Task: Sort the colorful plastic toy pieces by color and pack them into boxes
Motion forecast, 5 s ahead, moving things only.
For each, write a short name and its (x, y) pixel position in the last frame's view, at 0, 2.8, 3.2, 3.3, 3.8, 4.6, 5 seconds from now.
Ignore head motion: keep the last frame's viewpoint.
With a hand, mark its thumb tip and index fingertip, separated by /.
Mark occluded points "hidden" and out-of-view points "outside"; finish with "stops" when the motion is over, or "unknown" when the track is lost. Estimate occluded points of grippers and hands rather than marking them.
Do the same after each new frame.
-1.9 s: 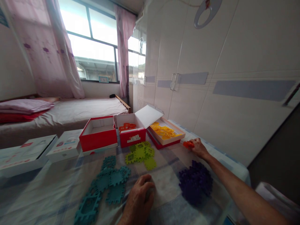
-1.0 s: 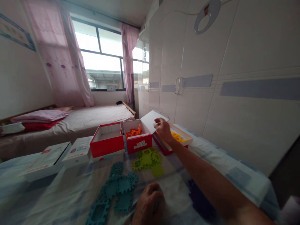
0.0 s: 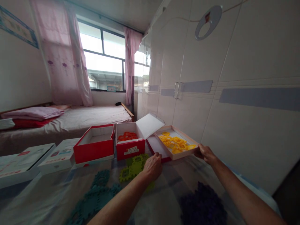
shallow beige box: (175, 143) (178, 152) stops
red lid with white flower design: (158, 149) (180, 138) (179, 138) stops
left hand: (159, 165)/(162, 160) (164, 200)/(175, 186) (163, 199)/(174, 186) (163, 199)/(174, 186) (165, 199)/(175, 187) (145, 172)/(144, 163) (137, 162)/(136, 160)
right hand: (197, 143)/(194, 146) (192, 139)/(192, 143) unknown

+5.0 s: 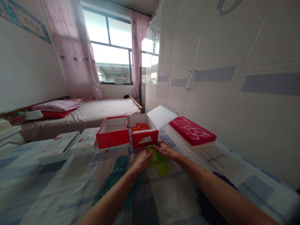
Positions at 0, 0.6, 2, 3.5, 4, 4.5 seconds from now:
red shoebox with hinged lid: (143, 132) (143, 131) (162, 130) (161, 127) (162, 129) (164, 130)
left hand: (152, 150)/(150, 149) (142, 141)/(138, 131) (156, 136)/(156, 130) (161, 131)/(161, 131) (158, 140)/(159, 143) (161, 149)/(162, 152)
right hand: (154, 146)/(153, 145) (158, 120)/(158, 116) (170, 136)/(172, 127) (162, 130)/(160, 127) unknown

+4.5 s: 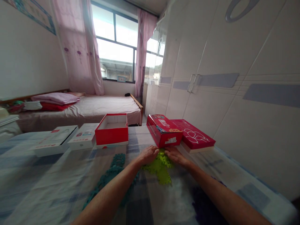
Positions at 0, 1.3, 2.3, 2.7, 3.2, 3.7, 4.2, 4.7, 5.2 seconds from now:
red box with white interior: (112, 129) (112, 129) (112, 129) (112, 129) (113, 128) (131, 134) (134, 135) stops
white lid with red and teal pattern: (112, 145) (112, 145) (112, 145) (112, 145) (117, 145) (134, 153) (122, 140) stops
purple toy pieces: hidden (222, 197) (203, 182) (203, 177) (206, 174) (208, 174) (187, 147) (134, 124) (144, 166)
left hand: (159, 150)/(160, 153) (117, 148)/(122, 148) outside outside (113, 135)/(116, 128) (131, 141)/(134, 139) (126, 143)/(127, 131) (123, 148)/(124, 135) (127, 144)/(129, 140)

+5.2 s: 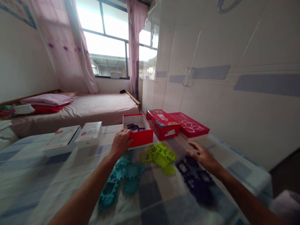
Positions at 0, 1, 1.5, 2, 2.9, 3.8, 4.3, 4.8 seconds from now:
red box with white interior: (138, 130) (155, 154) (157, 157) (156, 159) (156, 159) (182, 166) (210, 165) (230, 164)
purple toy pieces: (196, 180) (193, 170) (198, 153) (268, 187) stops
purple toy piece: (183, 167) (183, 167) (183, 167) (183, 167) (183, 160) hidden hidden hidden
left hand: (132, 138)/(133, 134) (146, 178)/(148, 175) (147, 186)/(150, 183) (147, 186)/(149, 184) (147, 188)/(150, 186) (175, 221)/(178, 194) (146, 184)/(151, 171) (143, 184)/(147, 173)
right hand: (187, 149)/(187, 142) (180, 175)/(182, 157) (184, 140)/(186, 145) (193, 166)/(193, 158) (178, 163)/(182, 158) (204, 155)/(193, 147) unknown

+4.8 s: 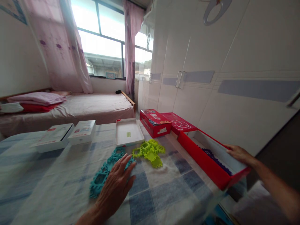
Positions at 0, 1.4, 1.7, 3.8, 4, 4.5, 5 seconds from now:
red box with white interior: (212, 157) (193, 149) stops
white lid with red and teal pattern: (129, 133) (148, 110) (232, 140) (189, 137) stops
small white box: (81, 138) (81, 138) (81, 138) (81, 138) (81, 138) (91, 135) (117, 144)
small white printed lid: (82, 129) (82, 129) (82, 129) (82, 129) (82, 129) (92, 129) (119, 137)
left hand: (132, 174)/(137, 164) (130, 172)/(135, 165) (131, 173)/(136, 167) (103, 141)/(98, 133) (94, 133)/(79, 128) (97, 135)/(86, 132) (121, 147)/(113, 139)
right hand: (230, 148)/(222, 147) (165, 128)/(167, 125) (249, 158)/(251, 152) (175, 149)/(176, 143) (163, 145)/(164, 141) (162, 149)/(162, 145) (162, 150)/(161, 145)

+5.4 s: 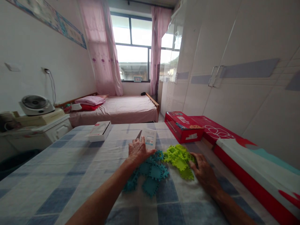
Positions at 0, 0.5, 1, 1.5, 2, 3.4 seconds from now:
small white printed lid: (149, 138) (137, 128) (120, 143) stops
lime green toy pieces: hidden hidden (176, 153) (175, 151) (178, 139) (144, 144)
lime green toy pieces: hidden hidden (165, 150) (165, 150) (165, 150) (166, 137)
left hand: (155, 150)/(143, 138) (134, 132)/(131, 124) (121, 142)/(121, 138) (137, 149)/(136, 145) stops
right hand: (191, 160)/(190, 154) (171, 156)/(177, 145) (174, 154)/(174, 150) (173, 153)/(174, 147) (178, 135)/(179, 140) (165, 136)/(166, 135)

